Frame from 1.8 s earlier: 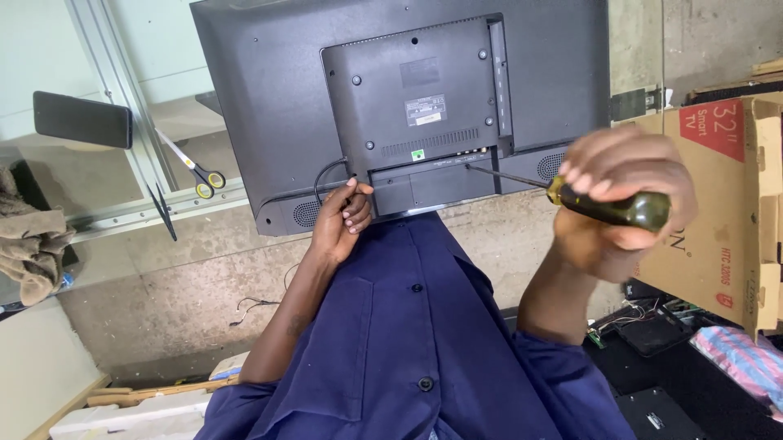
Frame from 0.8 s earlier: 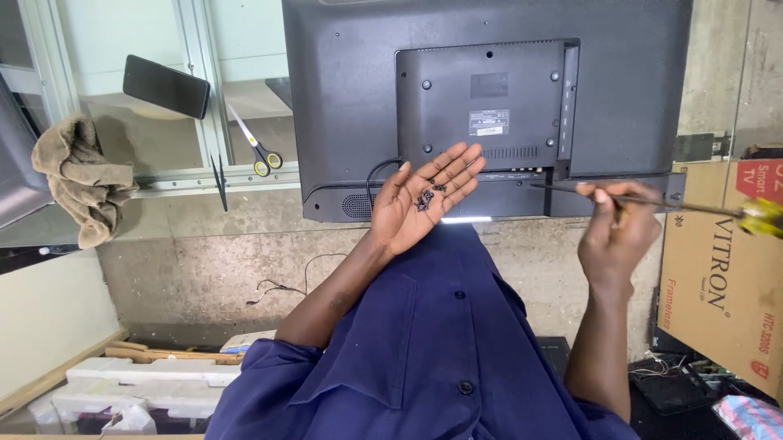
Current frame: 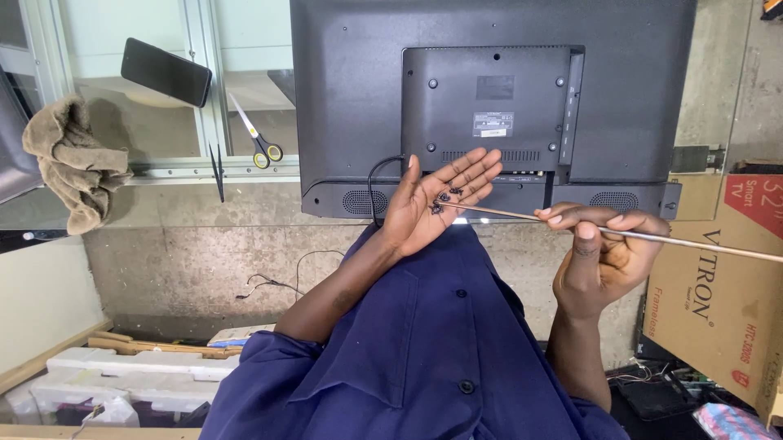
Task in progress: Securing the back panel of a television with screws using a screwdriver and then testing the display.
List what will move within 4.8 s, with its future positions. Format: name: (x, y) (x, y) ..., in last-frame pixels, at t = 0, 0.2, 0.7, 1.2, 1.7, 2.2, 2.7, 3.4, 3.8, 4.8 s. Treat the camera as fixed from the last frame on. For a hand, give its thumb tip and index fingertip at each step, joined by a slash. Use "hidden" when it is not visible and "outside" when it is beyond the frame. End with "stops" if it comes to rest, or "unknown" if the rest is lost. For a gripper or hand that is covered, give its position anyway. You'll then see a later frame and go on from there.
long screwdriver with yellow and black handle: (648, 237) (648, 231) (660, 229) (657, 233) (648, 221) (640, 216) (640, 217) (590, 214) (568, 224) (493, 226)
small black screw: hidden hidden hidden hidden (447, 199) (447, 200) (462, 187) (442, 187) (444, 186) hidden
left hand: (414, 155)/(487, 151) (414, 155)/(485, 152) (448, 187)/(463, 182) (447, 186)/(458, 185) (443, 186)/(455, 196) (438, 187)/(448, 191) (411, 173)/(418, 176) (400, 181)/(410, 180) (399, 180)/(408, 178) (450, 196)/(448, 192)
right hand: (587, 217)/(612, 226) (589, 215)/(613, 221) (614, 214)/(642, 216) (608, 217)/(633, 221) (589, 215)/(613, 209) (586, 209)/(606, 205) (572, 202)/(589, 201) (492, 193)/(494, 190) (478, 195)/(480, 195) (437, 185)/(463, 206)

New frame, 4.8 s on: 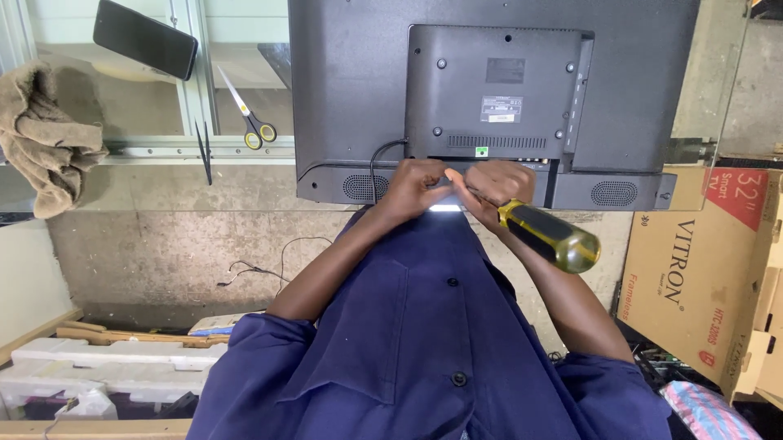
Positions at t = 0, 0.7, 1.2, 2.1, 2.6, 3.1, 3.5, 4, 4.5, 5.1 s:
long screwdriver with yellow and black handle: (509, 215) (504, 224) (494, 224) (495, 217) (497, 224) (539, 207) (564, 197) (550, 269) (548, 248) (568, 249)
handful of small black screws: hidden hidden hidden hidden hidden (352, 211) (349, 202) (365, 200) (367, 196) hidden
small black screw: hidden (442, 172) (439, 173) (427, 174) (424, 173) (429, 176) (429, 176) hidden hidden hidden
left hand: (458, 183)/(456, 179) (433, 158)/(449, 162) (373, 155)/(388, 152) (372, 185)/(387, 187) (367, 183)/(381, 184) (364, 194)/(383, 180) (346, 187)/(382, 153) (377, 190)/(399, 153) (378, 183)/(401, 149) (389, 193)/(399, 188)
right hand: (452, 172)/(478, 194) (533, 289)/(524, 241) (579, 287)/(506, 275) (562, 266)/(565, 222) (564, 272)/(562, 239) unknown

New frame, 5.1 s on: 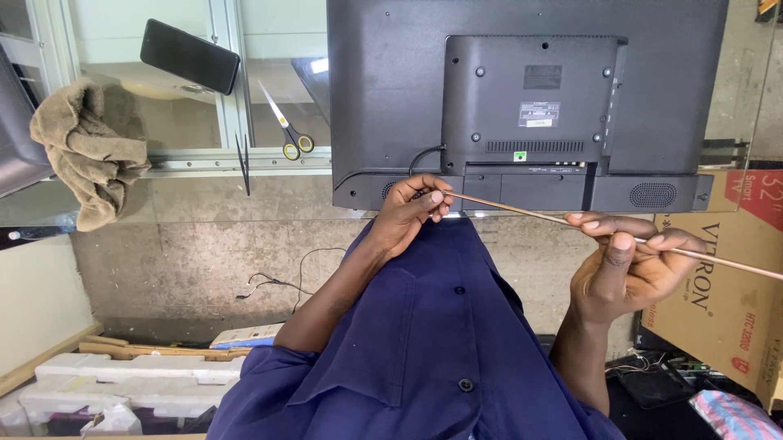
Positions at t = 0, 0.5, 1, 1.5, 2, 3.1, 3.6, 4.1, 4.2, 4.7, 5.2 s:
long screwdriver with yellow and black handle: (642, 241) (657, 252) (677, 258) (709, 270) (708, 295) (595, 269) (609, 266) (617, 264) (627, 271) (636, 257) (637, 255)
small black screw: hidden hidden (474, 211) (484, 202) (530, 200) (522, 202) hidden hidden hidden (556, 197) (557, 192)
left hand: (441, 194)/(449, 189) (449, 194)/(458, 192) (472, 207)/(476, 206) (481, 203)/(488, 198) (456, 179)/(462, 198) (500, 200)/(504, 206) (546, 233)/(548, 218) (539, 213)/(547, 217) (526, 193)/(532, 200) (479, 186)/(484, 189) (478, 187)/(483, 190)
right hand: (627, 231)/(654, 242) (638, 240)/(666, 251) (658, 241)/(685, 257) (656, 253)/(679, 257) (622, 245)/(635, 254) (542, 223)/(548, 237) (543, 215)/(578, 250) (632, 304)/(643, 272) (635, 259)/(685, 281) (675, 273)/(720, 282) (705, 322)/(698, 299)

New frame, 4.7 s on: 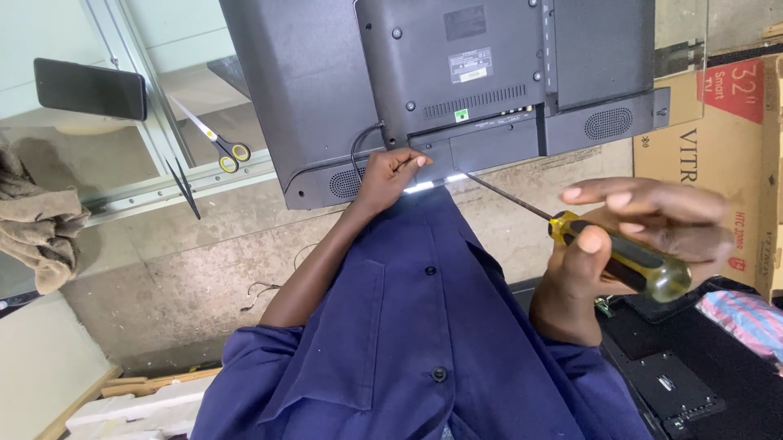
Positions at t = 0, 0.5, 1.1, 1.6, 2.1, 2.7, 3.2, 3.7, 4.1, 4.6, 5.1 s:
long screwdriver with yellow and black handle: (558, 222) (554, 224) (557, 229) (571, 224) (559, 217) (565, 222) (555, 214) (638, 178) (709, 209) (745, 178) outside
handful of small black screws: hidden hidden hidden hidden hidden hidden hidden (416, 155) (451, 149) (480, 143) hidden
small black screw: (466, 174) (463, 170) (467, 171) (475, 173) (476, 175) (483, 173) (486, 172) hidden hidden hidden hidden
left hand: (424, 158)/(432, 160) (424, 160)/(431, 161) (423, 160)/(430, 160) (424, 161)/(431, 161) (425, 160)/(432, 161) (424, 159)/(432, 162) (423, 157)/(430, 160) (397, 126)/(441, 98) (438, 113)/(484, 93) (463, 97)/(517, 83) (539, 121)/(543, 116)
right hand: (595, 237)/(648, 233) (626, 289)/(623, 259) (688, 306)/(574, 296) (673, 297)/(592, 283) (647, 289)/(612, 254) (633, 266)/(630, 227) (596, 276)/(603, 217) (535, 171)/(538, 174) (662, 197)/(696, 204) (698, 167)/(731, 174) (777, 143)/outside

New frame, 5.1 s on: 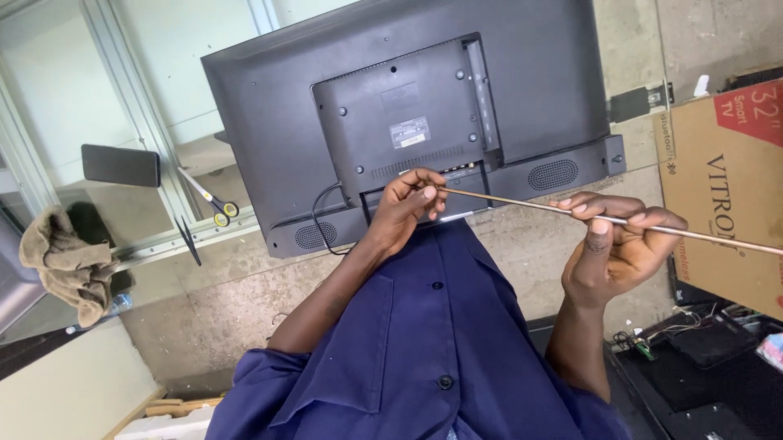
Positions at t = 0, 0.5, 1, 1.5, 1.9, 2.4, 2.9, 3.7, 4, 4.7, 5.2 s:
long screwdriver with yellow and black handle: (642, 226) (729, 221) outside outside outside (761, 209) (765, 206) outside outside (755, 132) (685, 172)
handful of small black screws: hidden hidden hidden hidden hidden hidden hidden hidden hidden (459, 152) (442, 163)
small black screw: hidden (512, 189) (566, 172) (700, 125) (677, 123) (677, 122) (721, 109) outside (663, 129) hidden hidden
left hand: (435, 188)/(444, 182) (509, 188)/(512, 187) (558, 169)/(565, 175) (574, 193)/(541, 203) (576, 193)/(543, 201) (576, 188)/(544, 198) (658, 169)/(654, 161) (598, 165)/(603, 173) (518, 170)/(527, 177) (420, 115)/(485, 95) (399, 126)/(468, 103)
right hand: (602, 217)/(633, 222) (689, 211)/(718, 218) (765, 200)/outside (761, 162)/outside (728, 154)/(745, 161) (698, 145)/(707, 154) (691, 140)/(715, 180) outside outside outside (685, 167)/(730, 168)

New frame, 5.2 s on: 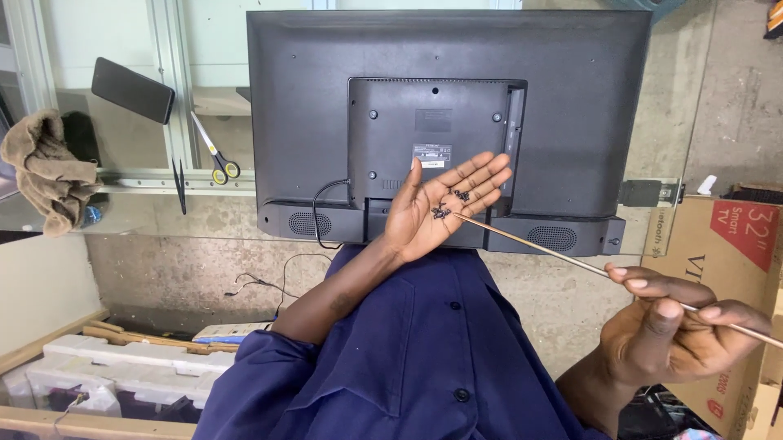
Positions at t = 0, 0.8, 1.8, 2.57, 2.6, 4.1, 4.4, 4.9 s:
long screwdriver with yellow and black handle: (667, 299) (706, 222) (689, 188) (694, 185) (694, 185) (726, 140) (692, 153) (651, 151)
handful of small black screws: (449, 205) (453, 174) (468, 150) hidden hidden hidden hidden hidden
small black screw: hidden hidden hidden (495, 161) (495, 161) (539, 92) stops
left hand: (420, 159)/(492, 156) (467, 156)/(489, 145) (486, 152)/(497, 138) (492, 156)/(500, 161) (492, 156)/(501, 162) (479, 153)/(453, 178) (478, 159)/(459, 186) (496, 149)/(486, 174)
right hand: (669, 296)/(707, 312) (724, 224)/(756, 236) (705, 185)/(741, 192) (708, 178)/(737, 186) (709, 176)/(735, 184) (631, 118)/(645, 124) (599, 118)/(609, 126) (578, 108)/(606, 138)

